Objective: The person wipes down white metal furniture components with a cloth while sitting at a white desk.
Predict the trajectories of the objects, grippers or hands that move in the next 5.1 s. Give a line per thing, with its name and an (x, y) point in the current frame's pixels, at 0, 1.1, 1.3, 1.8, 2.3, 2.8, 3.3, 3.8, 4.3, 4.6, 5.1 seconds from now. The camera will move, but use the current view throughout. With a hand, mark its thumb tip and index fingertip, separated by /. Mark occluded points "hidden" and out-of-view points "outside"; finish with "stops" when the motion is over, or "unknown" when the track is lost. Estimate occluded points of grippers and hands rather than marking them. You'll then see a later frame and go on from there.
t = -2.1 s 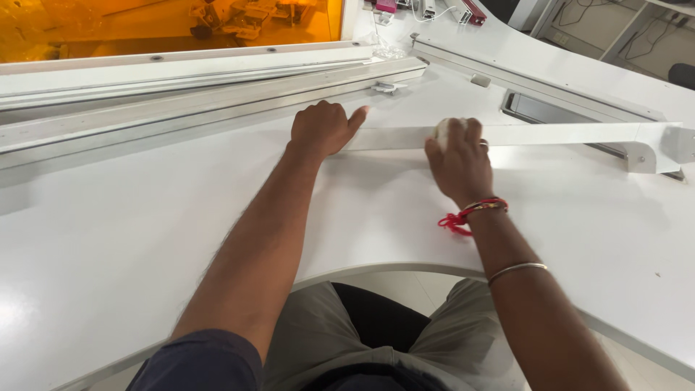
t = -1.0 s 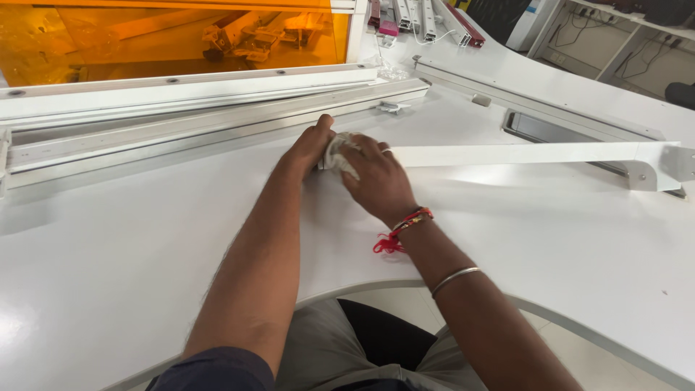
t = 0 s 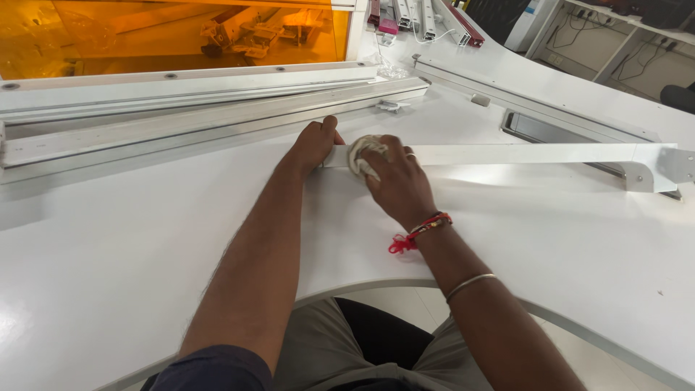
white metal table leg with bracket: (509, 154) (490, 152) (490, 150) (490, 153) (494, 154) (498, 153) (487, 151) (477, 144) (473, 147) (466, 151) (466, 148)
crumpled off-white cloth: (368, 156) (390, 154) (406, 153) (429, 152) (426, 153) (442, 152) (452, 154) (437, 154) (437, 155) (435, 151) (449, 151)
left hand: (331, 118)/(341, 148) (374, 137)/(354, 153) (377, 137)/(352, 160) (377, 139)/(351, 164) (374, 139)/(348, 164) (408, 159)/(376, 154) (399, 157)/(374, 150) (395, 153)/(365, 145) (423, 140)/(389, 153) (417, 146)/(383, 159) (415, 140)/(382, 156)
right hand: (370, 177)/(363, 155) (388, 176)/(389, 153) (407, 170)/(407, 147) (427, 166)/(430, 144) (426, 168)/(430, 146) (438, 166)/(446, 144) (447, 163)/(456, 143) (433, 168)/(440, 145) (434, 164)/(442, 140) (432, 164)/(439, 140) (443, 162)/(451, 140)

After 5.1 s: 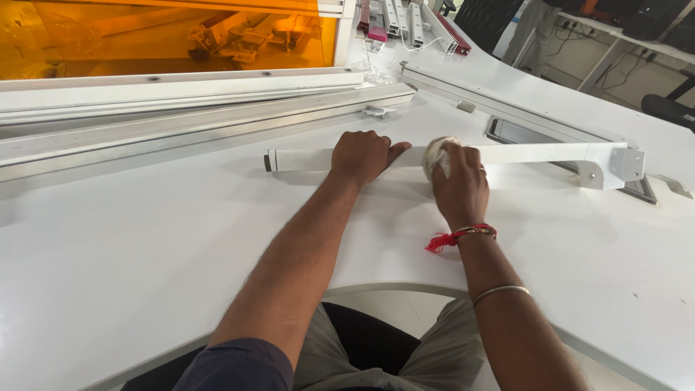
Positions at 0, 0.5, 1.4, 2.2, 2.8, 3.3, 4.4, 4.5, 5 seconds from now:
white metal table leg with bracket: (457, 155) (457, 156) (455, 156) (446, 157) (440, 159) (444, 160) stops
crumpled off-white cloth: (441, 157) (450, 159) (459, 160) (454, 159) (458, 161) (481, 160) (492, 162) (492, 162) (502, 162)
left hand: (407, 146)/(375, 161) (409, 148)/(376, 160) (432, 152)/(401, 156) (435, 155)/(405, 156) (424, 155)/(394, 156) (424, 156)/(393, 156) (451, 158)/(429, 154) stops
right hand: (435, 168)/(443, 147) (443, 170)/(452, 149) (453, 170)/(464, 147) (451, 172)/(458, 149) (454, 169)/(464, 147) (470, 165)/(482, 148) (485, 165)/(499, 148) (488, 166)/(501, 149) (496, 165)/(509, 150)

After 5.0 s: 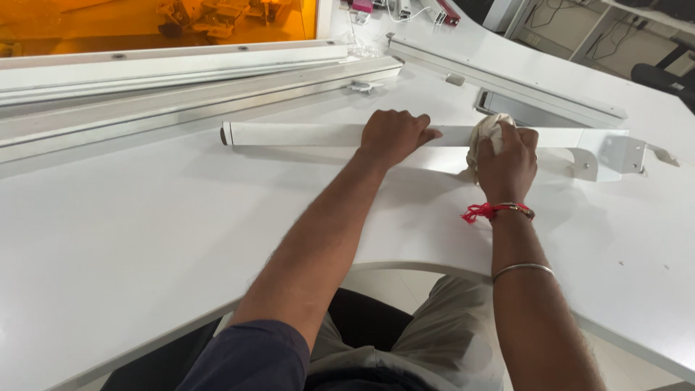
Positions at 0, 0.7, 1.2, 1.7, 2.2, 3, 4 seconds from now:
white metal table leg with bracket: (434, 136) (420, 137) (415, 137) (415, 138) (415, 139) (405, 137) (401, 135)
crumpled off-white cloth: (490, 137) (487, 137) (501, 142) (513, 139) (525, 142) (510, 145) (562, 152)
left hand: (439, 136)/(416, 133) (437, 136)/(409, 132) (439, 139)/(409, 131) (442, 145)/(411, 134) stops
right hand: (483, 140)/(497, 124) (484, 139)/(497, 122) (499, 142)/(518, 132) (512, 141)/(526, 126) (527, 141)/(546, 126) (508, 149)/(523, 131) (561, 155)/(573, 141)

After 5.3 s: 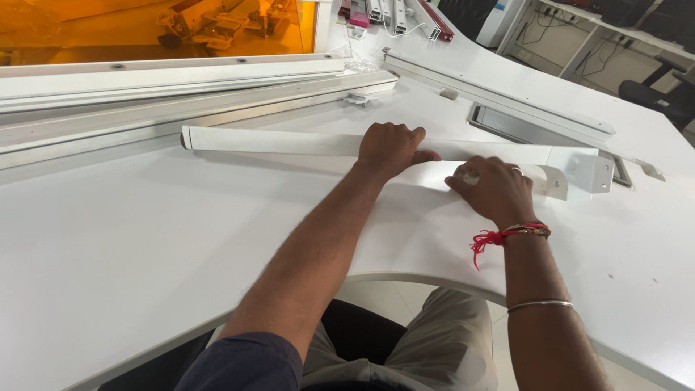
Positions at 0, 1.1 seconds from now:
left hand: (438, 161)/(409, 144) (422, 168)/(416, 144)
right hand: (450, 182)/(464, 175) (461, 171)/(470, 145)

